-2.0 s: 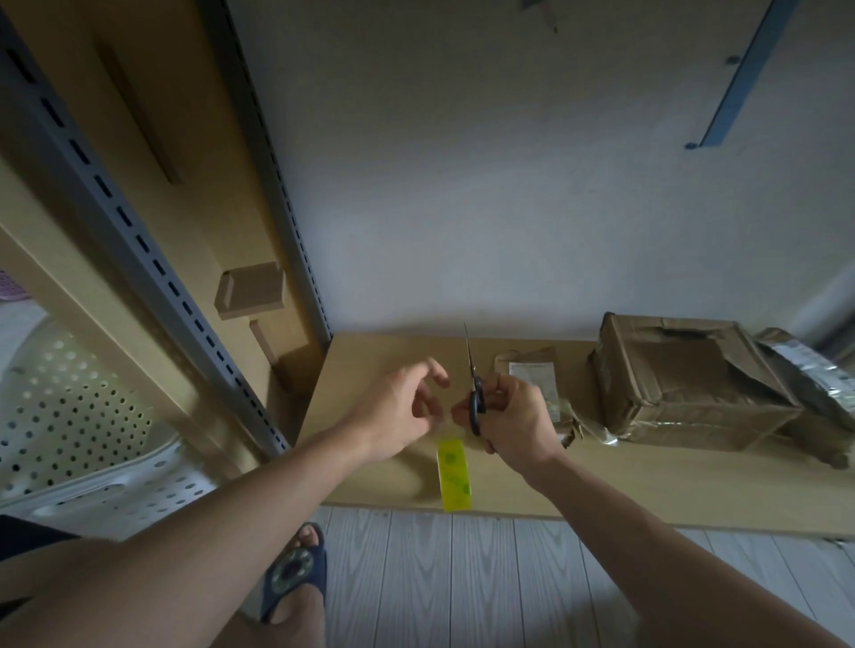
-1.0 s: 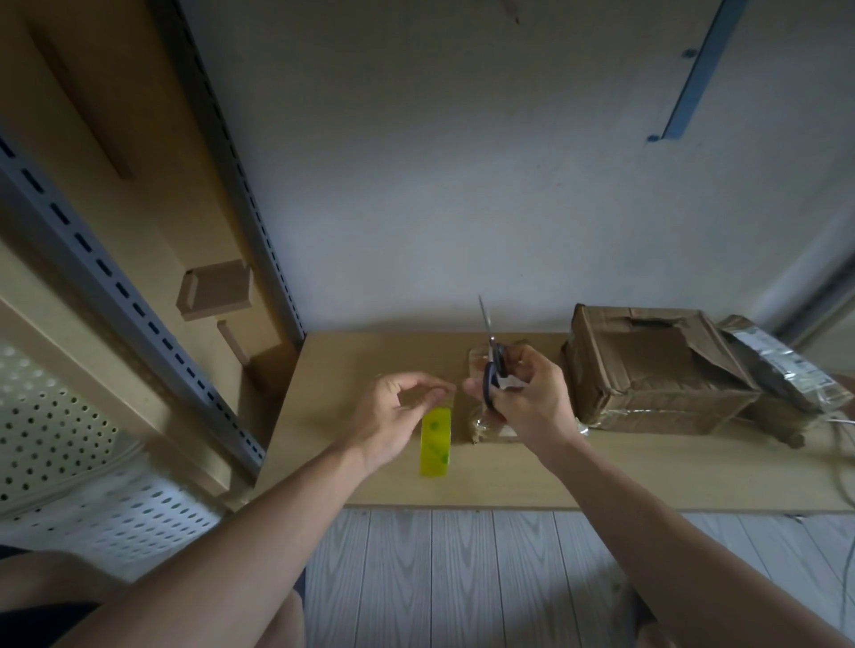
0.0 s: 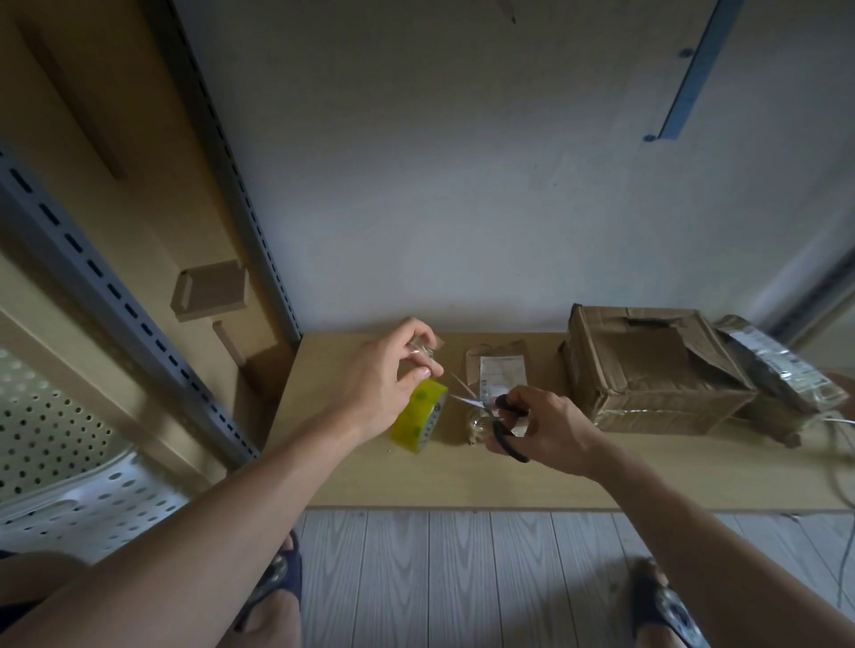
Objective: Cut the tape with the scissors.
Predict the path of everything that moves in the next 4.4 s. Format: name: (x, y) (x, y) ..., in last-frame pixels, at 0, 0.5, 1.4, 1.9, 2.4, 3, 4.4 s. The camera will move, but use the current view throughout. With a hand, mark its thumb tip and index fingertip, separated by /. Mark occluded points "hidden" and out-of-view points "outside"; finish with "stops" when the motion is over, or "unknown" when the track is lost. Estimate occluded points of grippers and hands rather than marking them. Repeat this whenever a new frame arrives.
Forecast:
black-handled scissors: (488, 409) (473, 394) (469, 402) (471, 408) (488, 401) (508, 451) (499, 471)
yellow tape roll: (419, 414) (432, 416) (438, 419) (439, 429) (426, 449) (426, 439) (446, 463)
cut strip of clear tape: hidden hidden hidden hidden (447, 375) (428, 360) (439, 383)
left hand: (427, 368)/(431, 350) (432, 371)/(446, 345) (438, 411)/(452, 350) (442, 420)/(456, 352) (427, 424)/(460, 368) (423, 420)/(444, 337) (446, 435)/(457, 358)
right hand: (486, 445)/(507, 423) (475, 416)/(496, 399) (478, 419)/(503, 413) (479, 430)/(503, 418) (487, 425)/(516, 425) (508, 478)/(534, 468) (520, 467)/(512, 468)

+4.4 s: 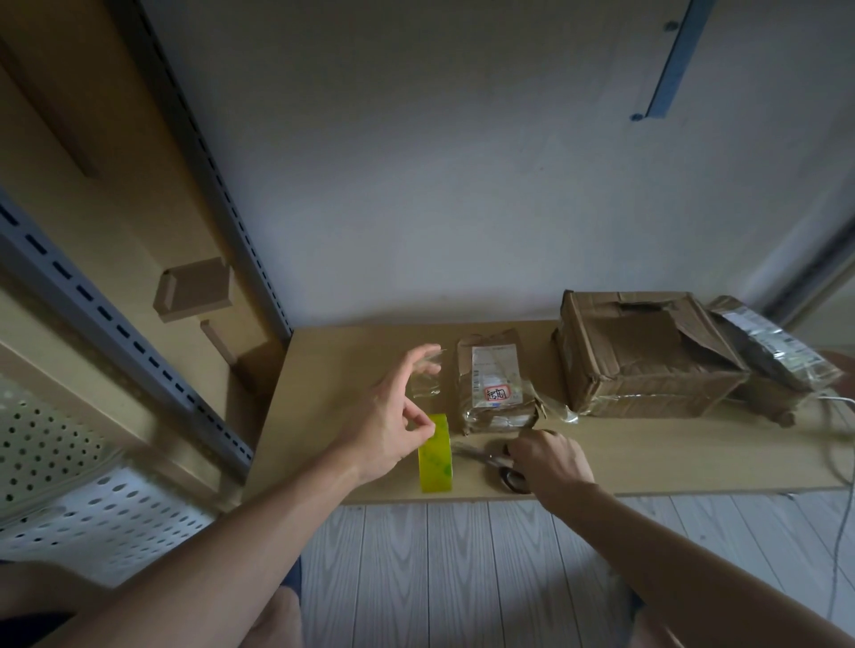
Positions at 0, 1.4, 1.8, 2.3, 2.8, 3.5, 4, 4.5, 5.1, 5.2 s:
black-handled scissors: (492, 461) hidden (521, 442) stops
yellow tape roll: (436, 456) (436, 501) (447, 531) (447, 549) (442, 542) (462, 533) (454, 529) stops
cut strip of clear tape: (426, 375) (439, 403) (440, 426) (437, 445) (438, 439) (421, 416) (413, 414) (422, 421) (431, 409) (433, 410)
left hand: (435, 427)/(443, 349) (439, 470)/(450, 389) (439, 497)/(448, 417) (448, 510)/(450, 433) (434, 496)/(450, 430) (428, 457)/(432, 396) (415, 454)/(423, 395) (416, 457)/(426, 399) (425, 444)/(433, 387) (439, 429)/(437, 384)
right hand: (514, 456)/(505, 457) (454, 473)/(458, 474) (448, 510)/(461, 504) (450, 522)/(451, 521) (445, 516)/(444, 514) (456, 508)/(457, 505) (452, 493)/(455, 493) (453, 479)/(478, 475) (446, 422)/(446, 429) (451, 423)/(452, 429)

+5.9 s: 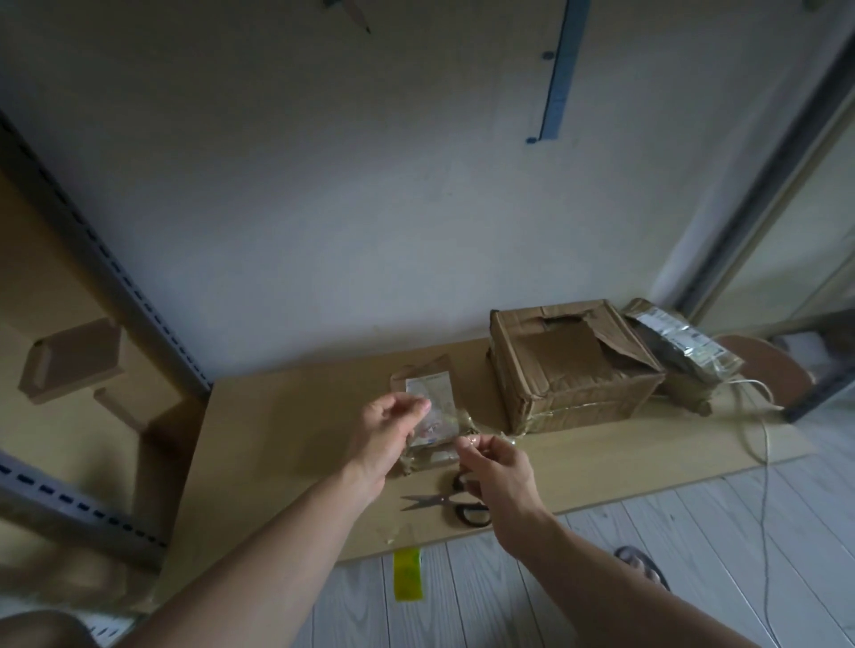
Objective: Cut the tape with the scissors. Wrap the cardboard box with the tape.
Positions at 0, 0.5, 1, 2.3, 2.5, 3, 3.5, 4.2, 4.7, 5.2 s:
small cardboard box with white label: (432, 413) (437, 407) (417, 400) (352, 454) (354, 458) (354, 458) (354, 458) (354, 458) (355, 449) (359, 453)
cut strip of clear tape: (444, 425) (472, 386) (473, 363) (412, 366) (414, 383) (426, 403) (391, 423) (394, 427) (403, 423) (408, 422)
left hand: (423, 398)/(424, 402) (453, 418)/(403, 387) (417, 391)/(396, 412) (379, 493)/(372, 395) (420, 437)/(401, 380) (410, 408)/(410, 397) (371, 426)/(359, 412) (380, 425)/(361, 426) (389, 497)/(396, 384) (393, 483)/(401, 385)
right hand: (457, 440)/(464, 451) (459, 409)/(467, 384) (431, 420)/(466, 357) (426, 382)/(434, 381) (430, 397)/(437, 396) (441, 399)/(453, 401) (411, 421)/(420, 423) (415, 420)/(419, 434) (422, 415)/(427, 436) (421, 410)/(421, 425)

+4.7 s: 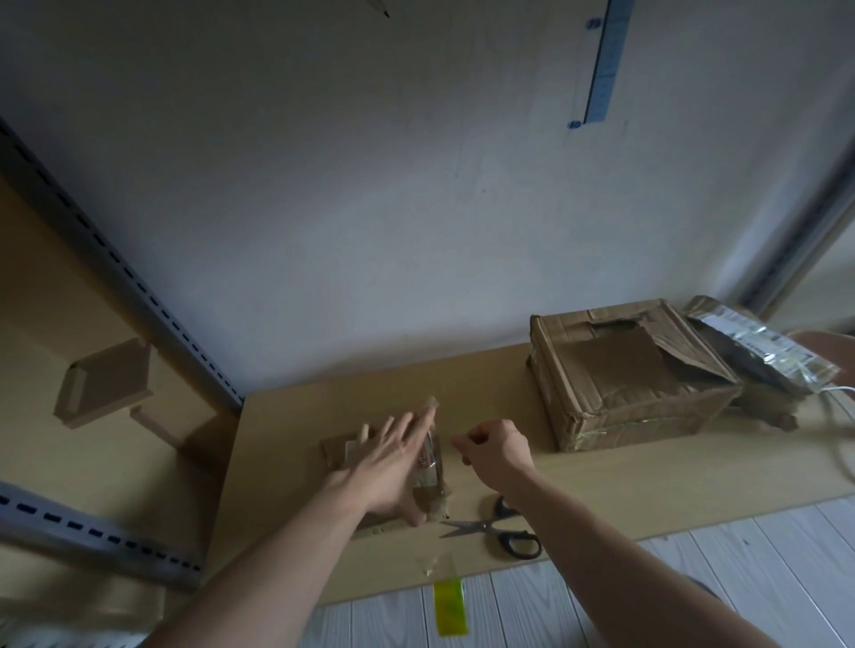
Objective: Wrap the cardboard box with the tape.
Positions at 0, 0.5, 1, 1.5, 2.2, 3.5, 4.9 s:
small cardboard box with white label: (387, 474) (392, 479) (418, 443) (413, 449) (409, 452) (418, 458) (409, 442)
cut strip of clear tape: (438, 445) (443, 445) (424, 425) hidden hidden hidden hidden
left hand: (426, 527)/(429, 402) (430, 512)/(434, 402) (438, 498)/(422, 392) (439, 498)/(409, 412) (436, 502)/(402, 401) (383, 401)/(406, 407) (372, 418)/(387, 397)
right hand: (459, 436)/(464, 459) (458, 431)/(458, 448) (441, 402)/(445, 418) (430, 413)/(438, 423) (413, 410)/(425, 427) (424, 417)/(433, 417) (413, 414)/(429, 396)

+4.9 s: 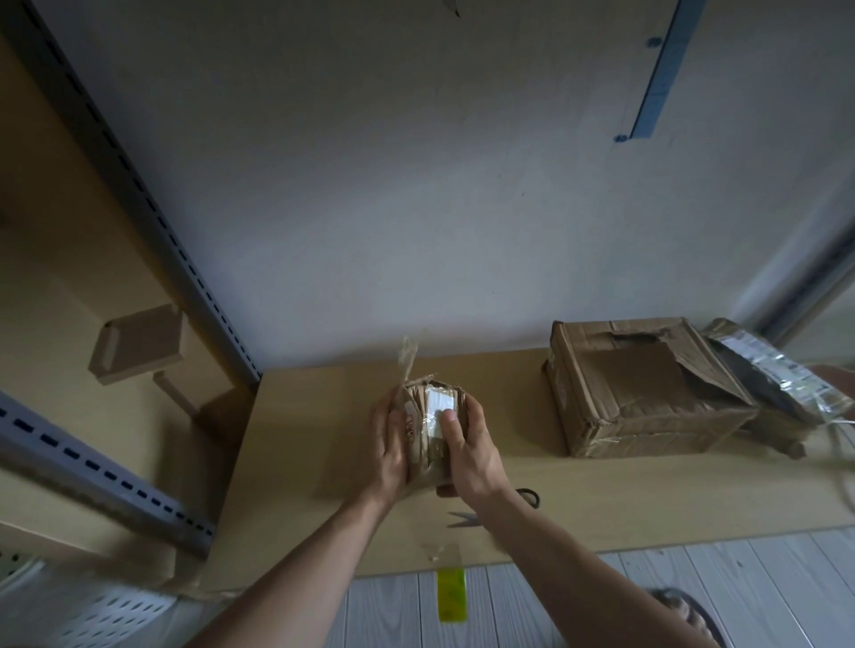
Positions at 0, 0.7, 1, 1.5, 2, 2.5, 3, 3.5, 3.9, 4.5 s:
yellow tape roll: (452, 595) (452, 595) (452, 595) (452, 595) (452, 595) (451, 610) (456, 645) (504, 500) (520, 457) (534, 439)
small cardboard box with white label: (432, 430) (425, 435) (440, 433) (442, 446) stops
left hand: (398, 403)/(412, 385) (405, 408)/(408, 398) (418, 404)/(409, 392) (407, 446)/(402, 410) (422, 535)/(415, 551) (423, 584)/(431, 595) (435, 575)/(445, 600) (460, 438)/(474, 447) (459, 406)/(462, 403) (477, 428)/(481, 415)
right hand: (439, 403)/(453, 388) (442, 404)/(449, 393) (475, 405)/(464, 405) (492, 428)/(485, 455) (469, 576)/(478, 590) (446, 586)/(458, 586) (448, 576)/(440, 582) (486, 446)/(484, 450) (511, 411)/(504, 414) (531, 394)/(517, 397)

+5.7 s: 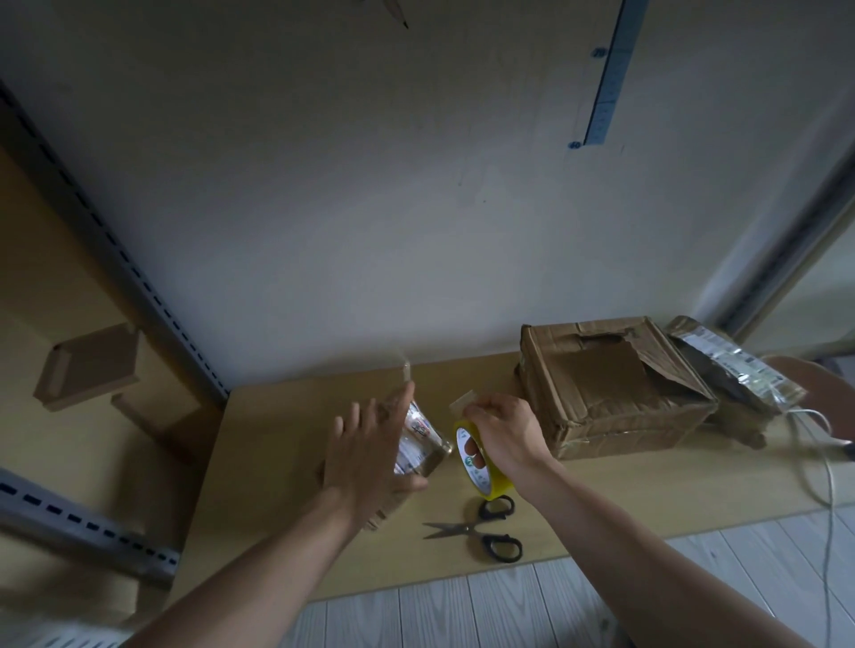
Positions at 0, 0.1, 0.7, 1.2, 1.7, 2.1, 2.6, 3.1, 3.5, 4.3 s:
yellow tape roll: (481, 460) (477, 462) (499, 431) (491, 438) (491, 438) (473, 434) (470, 436) (464, 428) (460, 428) (468, 437)
small cardboard box with white label: (399, 457) (404, 471) (413, 484) (399, 489) stops
left hand: (426, 482)/(408, 375) (427, 473)/(410, 368) (437, 457)/(412, 411) (444, 375)/(439, 378) (426, 391)/(429, 390) (408, 391)/(407, 398) (403, 404)/(400, 409) (392, 401)/(386, 412) (394, 410)/(383, 421) (398, 421)/(398, 428)
right hand: (476, 410)/(463, 414) (470, 412)/(457, 416) (497, 375)/(482, 387) (457, 385)/(460, 401) (435, 399)/(447, 406) (434, 395)/(478, 409) (448, 404)/(490, 429) (444, 413)/(470, 428) (441, 414)/(467, 425) (446, 426)/(473, 448)

